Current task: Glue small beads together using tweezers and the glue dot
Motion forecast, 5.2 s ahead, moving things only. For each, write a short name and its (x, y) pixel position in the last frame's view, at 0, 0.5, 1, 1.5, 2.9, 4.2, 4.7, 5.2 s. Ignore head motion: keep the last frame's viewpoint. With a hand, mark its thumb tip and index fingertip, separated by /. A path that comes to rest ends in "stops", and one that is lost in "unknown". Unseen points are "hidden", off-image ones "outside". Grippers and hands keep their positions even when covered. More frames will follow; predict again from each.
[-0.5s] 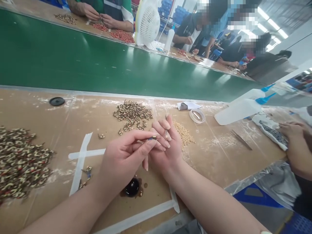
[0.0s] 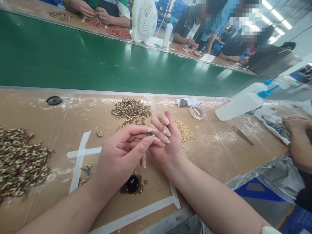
metal tweezers: (165, 125) (163, 125) (162, 125) (173, 117) (130, 165) (130, 170) stops
small blue and brown bead piece: (150, 134) (143, 131) (141, 125) (151, 129) (128, 118) (124, 124) hidden hidden
left hand: (153, 136)/(152, 134) (141, 133)/(142, 129) (138, 123)/(139, 124) (147, 126)/(146, 128) (133, 121)/(131, 114) (138, 122)/(123, 125) (140, 124)/(123, 124) (136, 119)/(122, 123)
right hand: (168, 104)/(164, 126) (167, 105)/(163, 128) (167, 103)/(160, 129) (179, 103)/(164, 122) (113, 193)/(135, 185) (113, 194)/(137, 184) (112, 196)/(139, 185) (113, 196)/(136, 186)

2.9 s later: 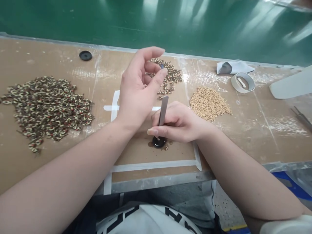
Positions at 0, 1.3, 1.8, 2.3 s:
left hand: (166, 71)/(167, 60) (180, 65)/(157, 73) (182, 67)/(157, 72) (175, 64)/(155, 71)

